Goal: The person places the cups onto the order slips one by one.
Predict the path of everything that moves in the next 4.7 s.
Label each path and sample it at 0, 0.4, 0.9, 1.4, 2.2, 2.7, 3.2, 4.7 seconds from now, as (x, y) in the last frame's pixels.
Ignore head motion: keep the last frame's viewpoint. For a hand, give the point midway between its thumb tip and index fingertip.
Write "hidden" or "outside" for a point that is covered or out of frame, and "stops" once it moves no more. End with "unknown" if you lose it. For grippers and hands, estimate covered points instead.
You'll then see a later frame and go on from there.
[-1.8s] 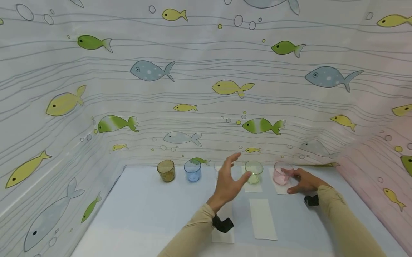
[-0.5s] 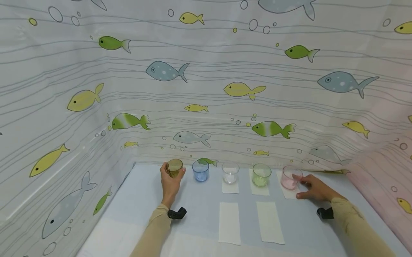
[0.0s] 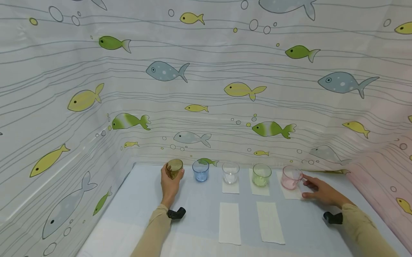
amber cup: (174, 168) (176, 169) (176, 169) (177, 169) (178, 171) (176, 165) (186, 162) (230, 199)
left hand: (171, 167) (170, 167) (171, 168) (172, 168) (173, 168) (171, 163) (181, 161) (227, 197)
right hand: (300, 187) (307, 198) (280, 211) (237, 218) (233, 219) stops

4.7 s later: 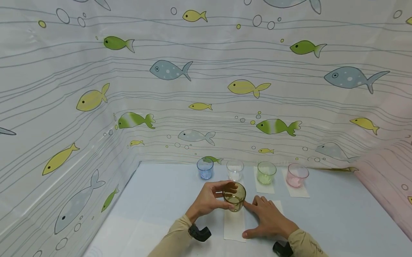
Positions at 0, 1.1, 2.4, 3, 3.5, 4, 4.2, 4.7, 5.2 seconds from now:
amber cup: (234, 196) (237, 208) stops
left hand: (232, 195) (234, 208) (231, 207) (194, 175) (197, 171) (201, 168) stops
right hand: (239, 219) (240, 221) (240, 221) (240, 222) (240, 222) (247, 215) (259, 208) (278, 219) (277, 219)

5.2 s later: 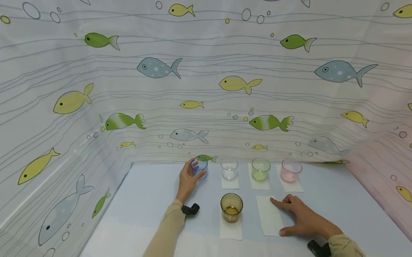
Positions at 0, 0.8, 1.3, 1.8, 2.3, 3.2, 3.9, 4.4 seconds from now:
blue cup: (199, 168) (199, 163) (219, 164) (258, 188) (274, 205) (272, 210) stops
left hand: (196, 165) (196, 160) (216, 163) (257, 187) (273, 204) (271, 209) stops

